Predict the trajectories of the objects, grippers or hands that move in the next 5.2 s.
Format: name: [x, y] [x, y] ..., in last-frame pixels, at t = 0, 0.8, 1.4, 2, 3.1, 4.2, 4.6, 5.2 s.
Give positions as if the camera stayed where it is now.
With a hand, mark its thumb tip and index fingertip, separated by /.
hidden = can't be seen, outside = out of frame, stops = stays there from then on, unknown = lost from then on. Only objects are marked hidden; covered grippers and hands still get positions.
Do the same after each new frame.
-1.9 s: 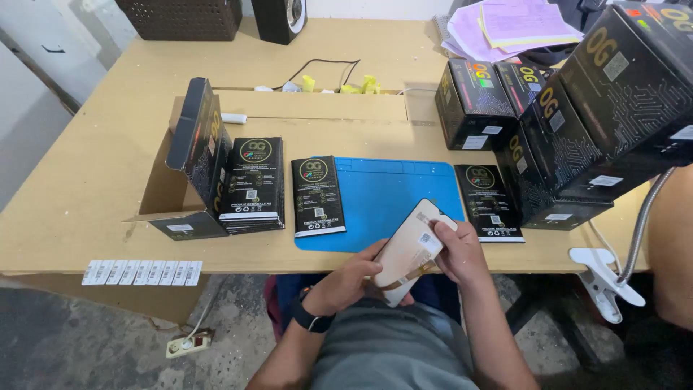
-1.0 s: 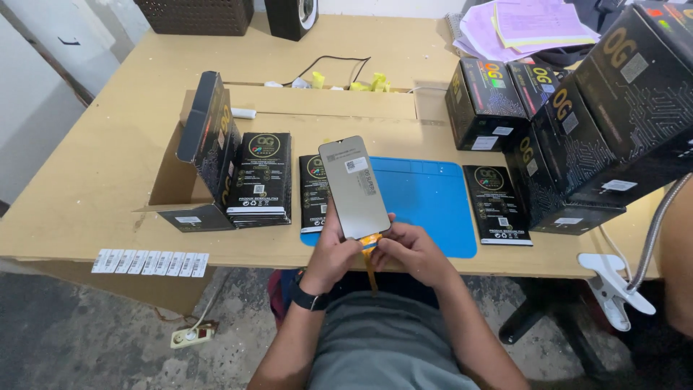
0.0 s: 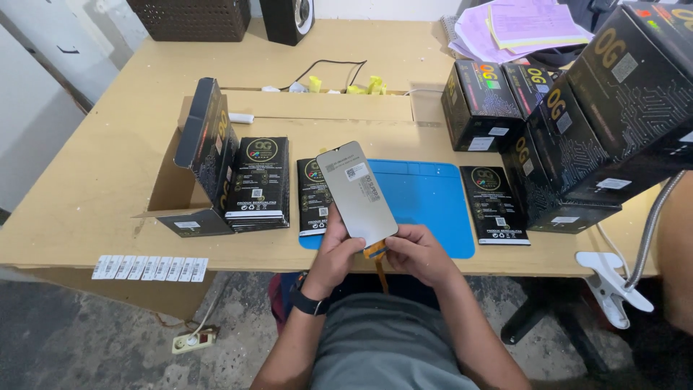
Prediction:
phone display panel with orange flex cable: [357, 195] [359, 190] [362, 192] [343, 187] [326, 185] [367, 196] [378, 205] [378, 205]
left hand: [360, 240]/[355, 193] [377, 240]/[362, 191] [377, 239]/[368, 200] [361, 230]/[345, 192] [350, 224]/[316, 183] [361, 232]/[363, 192] [379, 255]/[378, 197] [376, 255]/[382, 201]
right hand: [385, 240]/[378, 244] [377, 239]/[380, 242] [378, 249]/[383, 255] [378, 243]/[383, 252] [393, 241]/[389, 237] [397, 271]/[387, 234] [390, 257]/[382, 230] [396, 254]/[383, 233]

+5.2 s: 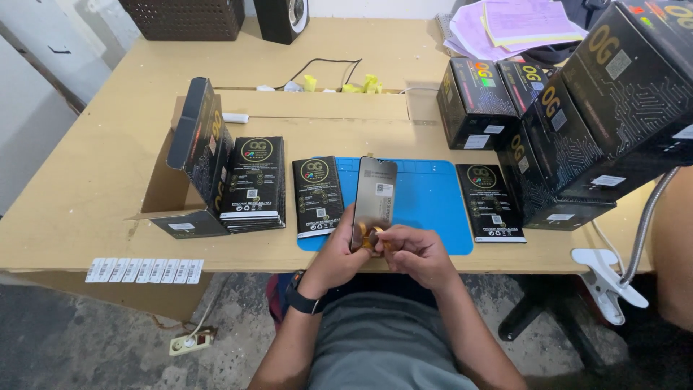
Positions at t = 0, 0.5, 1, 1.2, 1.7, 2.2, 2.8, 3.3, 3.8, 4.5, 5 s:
left hand: [373, 254]/[379, 200] [371, 254]/[380, 200] [368, 253]/[377, 202] [373, 253]/[381, 203] [374, 252]/[378, 202] [374, 250]/[380, 203] [372, 248]/[379, 204] [367, 249]/[375, 200] [361, 235]/[363, 192] [364, 235]/[358, 192] [360, 241]/[356, 193]
right hand: [393, 254]/[380, 232] [391, 255]/[379, 231] [394, 251]/[382, 237] [395, 253]/[383, 237] [394, 254]/[383, 240] [394, 252]/[384, 243] [394, 252]/[384, 245] [403, 237]/[405, 196] [352, 258]/[388, 194] [356, 253]/[390, 193] [369, 249]/[385, 191]

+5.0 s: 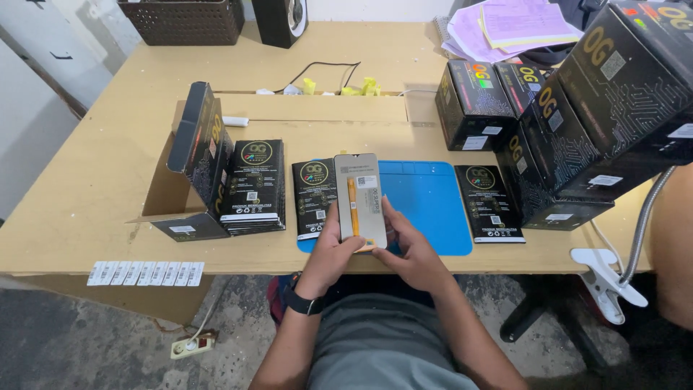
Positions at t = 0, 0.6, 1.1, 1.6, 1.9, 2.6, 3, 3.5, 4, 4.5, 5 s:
phone display panel with orange flex cable: [361, 202] [365, 205] [362, 199] [367, 200] [364, 200] [392, 226] [401, 236] [405, 244] [406, 247] [401, 238] [398, 223]
left hand: [360, 242]/[355, 195] [372, 239]/[360, 200] [374, 230]/[342, 183] [377, 240]/[350, 189] [373, 245]/[353, 189] [380, 265]/[378, 197] [381, 274]/[392, 200] [373, 278]/[394, 214] [372, 280]/[398, 214] [374, 273]/[391, 209] [389, 264]/[393, 214]
right hand: [368, 251]/[384, 193] [354, 258]/[389, 195] [383, 239]/[389, 205] [397, 240]/[388, 228] [387, 248]/[377, 246] [410, 234]/[404, 235] [432, 226]/[432, 218] [454, 224]/[451, 206] [456, 221]/[431, 194] [448, 219]/[440, 197] [403, 224]/[435, 182]

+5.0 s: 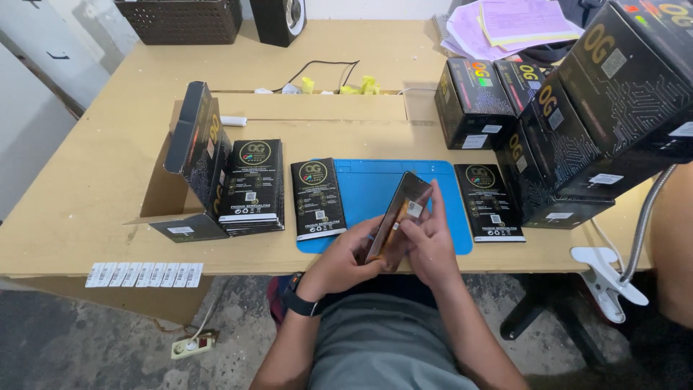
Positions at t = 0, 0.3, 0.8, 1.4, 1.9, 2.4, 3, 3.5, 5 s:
phone display panel with orange flex cable: [398, 222] [405, 222] [413, 220] [413, 220] [412, 223] [409, 226] [405, 235] [405, 236] [390, 263]
left hand: [389, 263]/[393, 213] [403, 287]/[395, 209] [402, 275]/[402, 212] [399, 272]/[407, 236] [398, 275]/[400, 268] [399, 277]/[400, 270] [396, 275]/[398, 268] [396, 276]/[396, 270] [364, 233]/[366, 219]
right hand: [403, 223]/[435, 181] [408, 223]/[436, 186] [421, 219]/[433, 189] [419, 217]/[431, 185] [417, 218]/[430, 183] [410, 225]/[424, 182] [404, 229]/[418, 183] [406, 228]/[418, 183] [386, 258]/[385, 202]

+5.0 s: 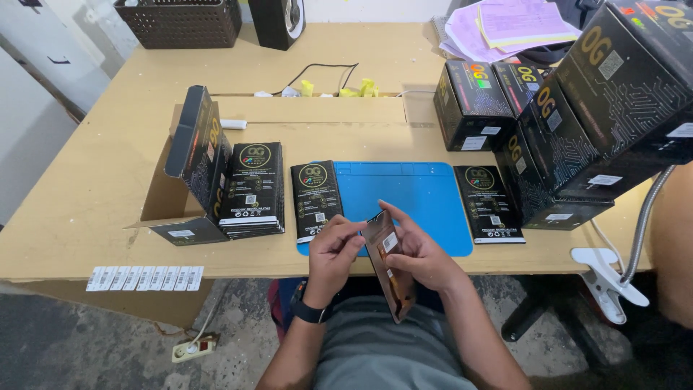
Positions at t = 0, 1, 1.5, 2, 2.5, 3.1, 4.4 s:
phone display panel with orange flex cable: [389, 264] [421, 230] [380, 204] [385, 208] [388, 212] [391, 211] [367, 196]
left hand: [363, 234]/[365, 221] [387, 251]/[394, 250] [342, 231]/[340, 229] [347, 234]/[347, 230] [358, 245]/[355, 223] [355, 244]/[355, 221] [326, 222]/[316, 198]
right hand: [385, 259]/[384, 204] [445, 211]/[448, 183] [440, 215]/[433, 197] [441, 206]/[441, 199] [436, 207]/[440, 201] [443, 207]/[447, 200] [404, 243]/[406, 239]

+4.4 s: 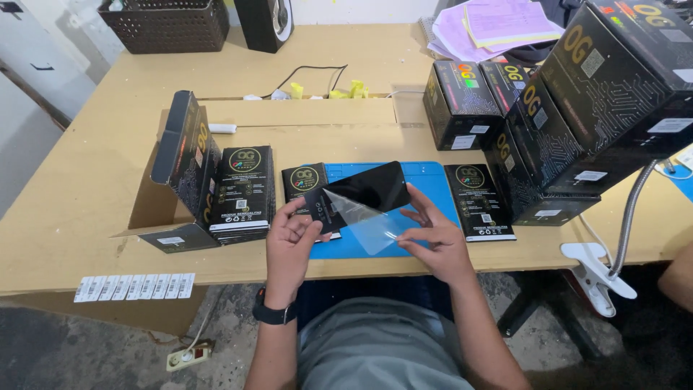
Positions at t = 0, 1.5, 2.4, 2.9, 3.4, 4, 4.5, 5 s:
phone display panel with orange flex cable: [356, 197] [348, 198] [351, 198] [352, 199] [353, 203] [357, 206] [359, 209] [359, 212]
right hand: [395, 243]/[396, 240] [398, 239]/[398, 238] [403, 236]/[402, 236] [404, 236]/[404, 236] [408, 233]/[406, 233] [415, 226]/[410, 226] [421, 222]/[416, 213] [417, 226]/[411, 220]

